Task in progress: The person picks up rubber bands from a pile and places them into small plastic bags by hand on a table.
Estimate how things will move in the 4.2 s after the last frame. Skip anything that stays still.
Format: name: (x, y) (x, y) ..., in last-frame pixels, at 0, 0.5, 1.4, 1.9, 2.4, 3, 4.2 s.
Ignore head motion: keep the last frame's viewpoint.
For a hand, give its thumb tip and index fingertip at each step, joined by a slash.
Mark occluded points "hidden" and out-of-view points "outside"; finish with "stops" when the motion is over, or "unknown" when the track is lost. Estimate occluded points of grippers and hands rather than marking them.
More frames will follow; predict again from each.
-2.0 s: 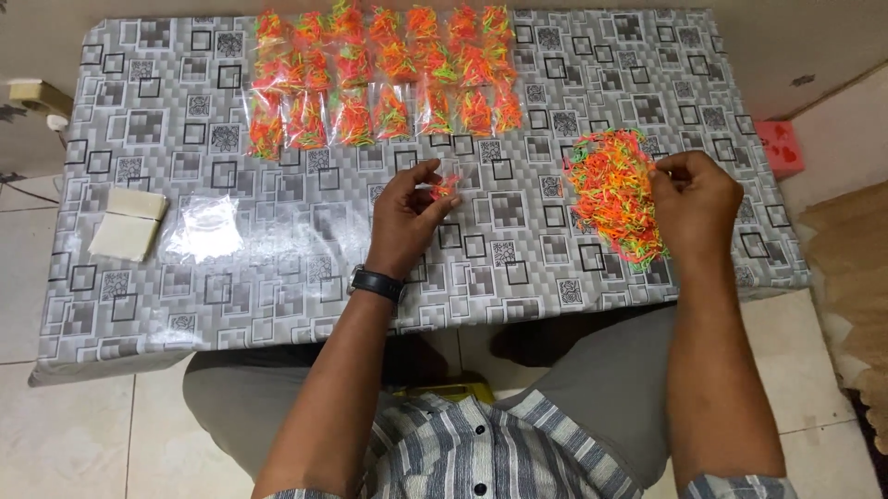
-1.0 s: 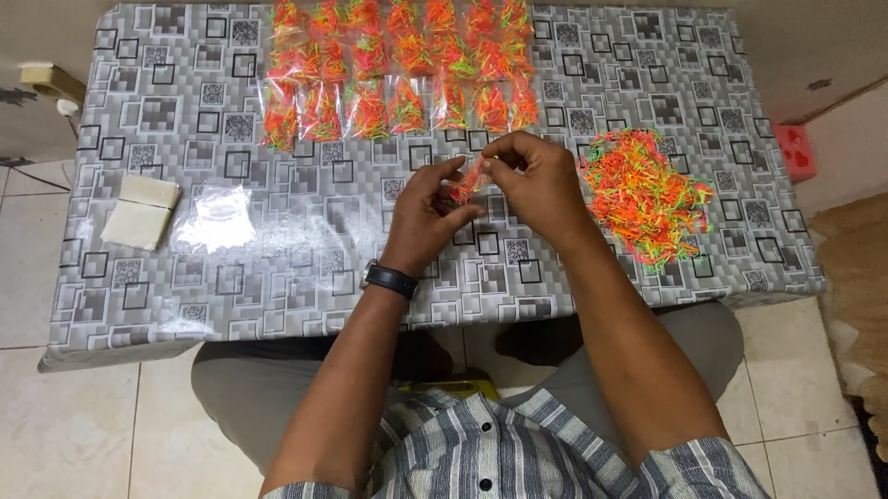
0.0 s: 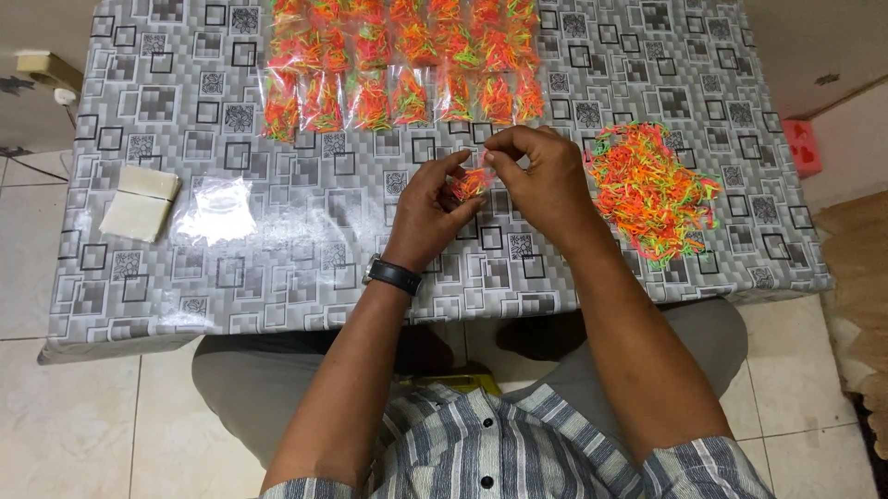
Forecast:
pinch of neon rubber bands: hidden hidden (509, 139) (492, 156) (498, 161) hidden hidden
right hand: (494, 154)/(485, 146) (554, 155)/(552, 141) (516, 140)/(522, 129) (502, 152)/(493, 143) (509, 175)/(505, 155) (517, 153)/(507, 144) (484, 181)/(482, 168)

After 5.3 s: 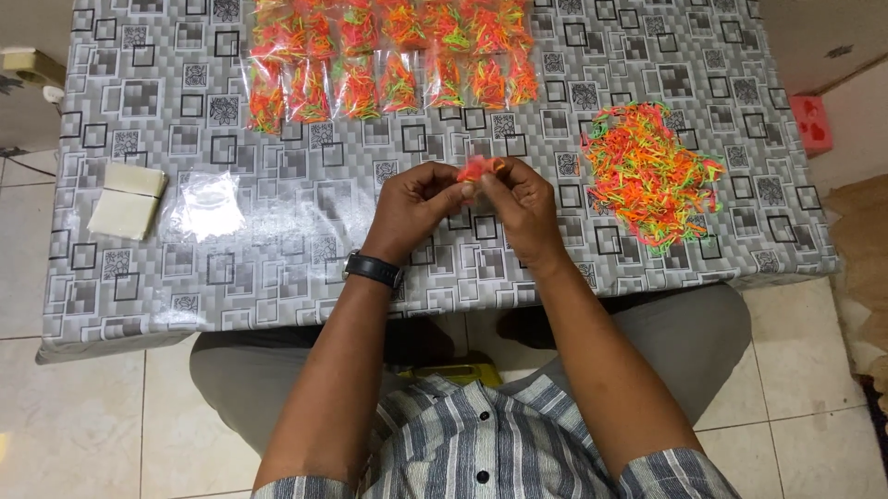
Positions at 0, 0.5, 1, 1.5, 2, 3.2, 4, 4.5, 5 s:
small clear plastic bag of rubber bands: (476, 171) (469, 175) (462, 168) (468, 179) (465, 180) (468, 185) (456, 169) (446, 166) (455, 172)
left hand: (471, 184)/(468, 175) (474, 192)/(469, 173) (464, 185)/(461, 169) (471, 196)/(465, 167) (468, 197)/(461, 169) (470, 203)/(468, 169) (457, 185)/(446, 154) (450, 179)/(438, 148) (460, 189)/(453, 155)
right hand: (482, 172)/(476, 168) (478, 178)/(471, 176) (471, 186)/(472, 177) (482, 183)/(482, 160) (582, 187)/(589, 169) (497, 156)/(484, 150) (635, 429)/(622, 425) (475, 177)/(483, 171) (468, 149)/(463, 147)

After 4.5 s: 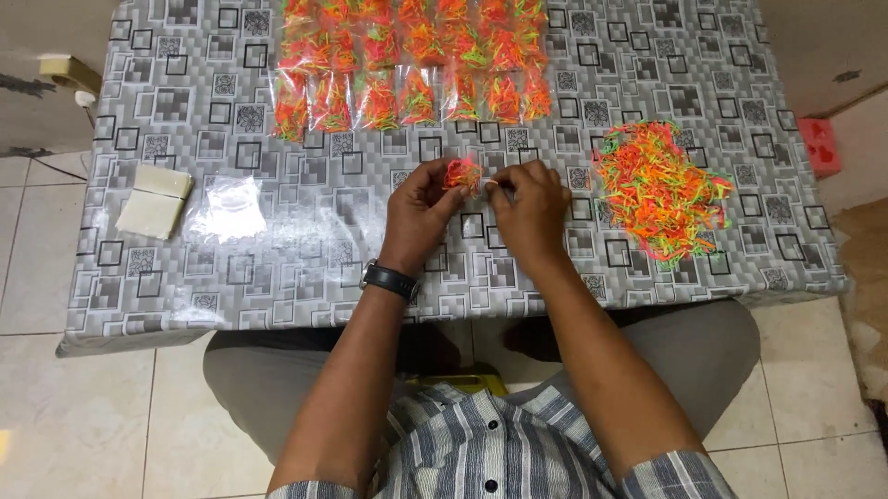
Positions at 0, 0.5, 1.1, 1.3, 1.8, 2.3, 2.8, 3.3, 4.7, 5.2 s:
small clear plastic bag of rubber bands: (462, 175) (470, 179) (467, 175) (474, 172) (518, 57) (466, 20) (502, 18) (489, 15) (497, 38) (497, 38)
left hand: (465, 187)/(455, 157) (474, 197)/(469, 164) (468, 188)/(461, 162) (465, 186)/(461, 164) (461, 184)/(459, 160) (461, 180)/(466, 162) (461, 180)/(468, 165) (463, 179)/(470, 167) (415, 202)/(410, 176) (239, 215)/(220, 206)
right hand: (488, 187)/(497, 180) (485, 158)/(480, 156) (476, 194)/(477, 188) (489, 187)/(486, 177) (537, 85)/(543, 73) (485, 36)/(493, 16) (530, 32)/(535, 15) (512, 32)/(516, 16) (598, 225)/(680, 168) (619, 212)/(663, 177)

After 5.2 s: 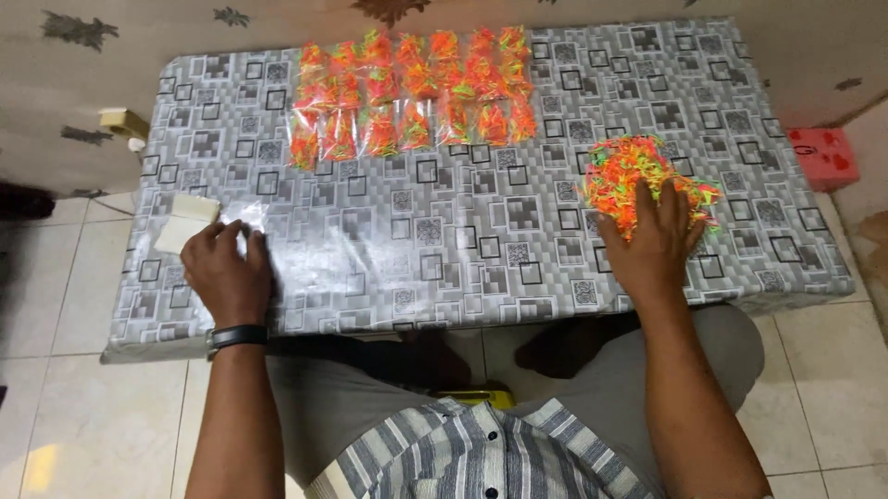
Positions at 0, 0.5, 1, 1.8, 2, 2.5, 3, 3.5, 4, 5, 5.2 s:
small clear plastic bag: hidden hidden (183, 230) (240, 233) (367, 230) (476, 198) (469, 182) (473, 183) (468, 187) (467, 184) (474, 178)
left hand: (257, 235)/(240, 227) (258, 235)/(250, 232) (183, 229)/(173, 213) (253, 226)/(243, 208) (370, 222)/(370, 213) (473, 195)/(472, 185) (465, 185)/(466, 179) (462, 188)/(460, 171) (452, 179)/(457, 180) (449, 174)/(459, 162) (453, 175)/(469, 167)
right hand: (602, 219)/(641, 185) (610, 220)/(630, 197) (612, 222)/(635, 195) (610, 222)/(635, 192) (584, 222)/(596, 200) (488, 198)/(487, 197) (482, 180)/(478, 187) (483, 183)/(488, 181) (486, 187)/(493, 181) (486, 186)/(487, 180) (488, 189)/(484, 174)

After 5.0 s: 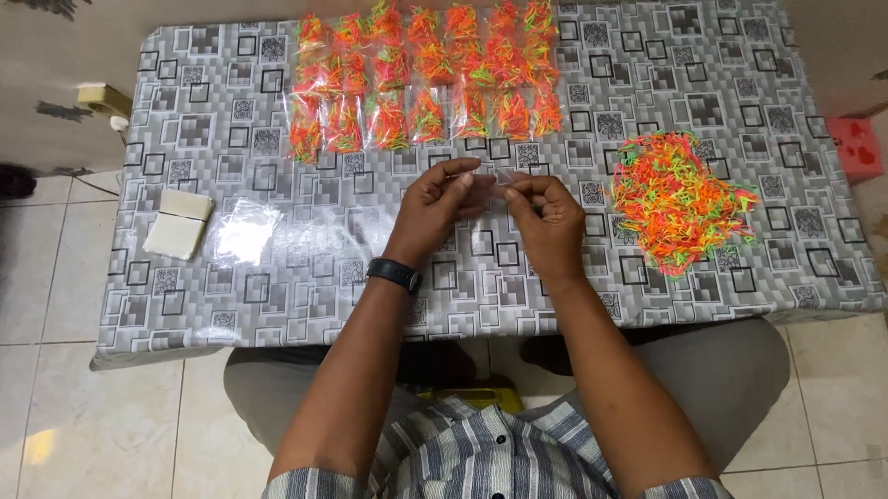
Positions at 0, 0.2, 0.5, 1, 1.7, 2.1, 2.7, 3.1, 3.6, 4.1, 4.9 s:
small clear plastic bag: (488, 187) (497, 181) (500, 184) (490, 190) (494, 196) (490, 200) (467, 202) (471, 202) (473, 204) (478, 205) (483, 205)
pinch of neon rubber bands: hidden hidden hidden hidden hidden hidden hidden (668, 200) (540, 180) (504, 181) (491, 202)
left hand: (469, 176)/(480, 162) (474, 178)/(490, 168) (474, 180)/(494, 167) (469, 180)/(483, 165) (484, 195)/(496, 172) (504, 229)/(481, 156) (491, 209)/(472, 169) (491, 209)/(469, 173) (496, 214)/(473, 176) stops
right hand: (510, 191)/(511, 184) (513, 195)/(509, 178) (522, 194)/(514, 177) (512, 197)/(515, 191) (508, 199)/(488, 192) (515, 207)/(495, 192) (612, 207)/(631, 183) (666, 206)/(672, 199) (546, 187)/(552, 178) (513, 181)/(506, 177) (519, 181)/(502, 178)

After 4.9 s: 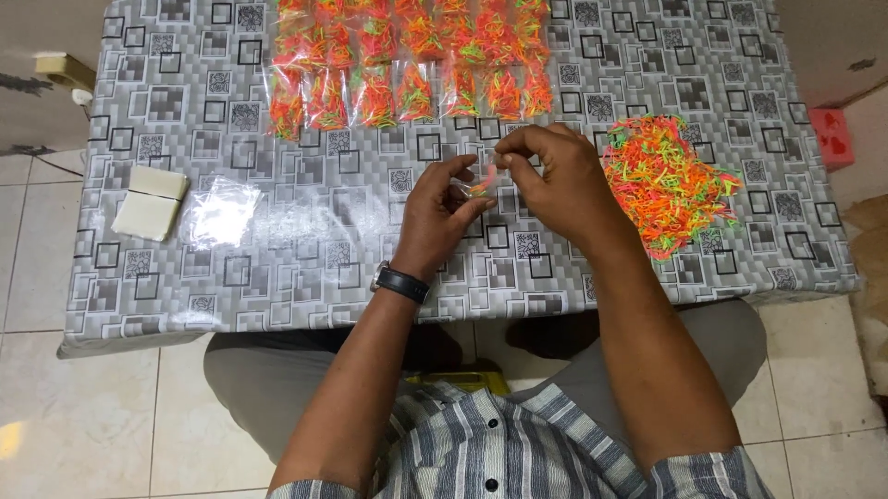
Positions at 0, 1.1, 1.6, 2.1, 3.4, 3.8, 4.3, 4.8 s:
pinch of neon rubber bands: hidden hidden hidden hidden (683, 166) (608, 151) (504, 164) (486, 181)
right hand: (515, 158)/(497, 155) (671, 172)/(667, 162) (644, 197)/(658, 181) (652, 218)/(663, 209) (679, 177)/(681, 166) (610, 165)/(612, 153) (514, 171)/(509, 165) (553, 187)/(563, 167)

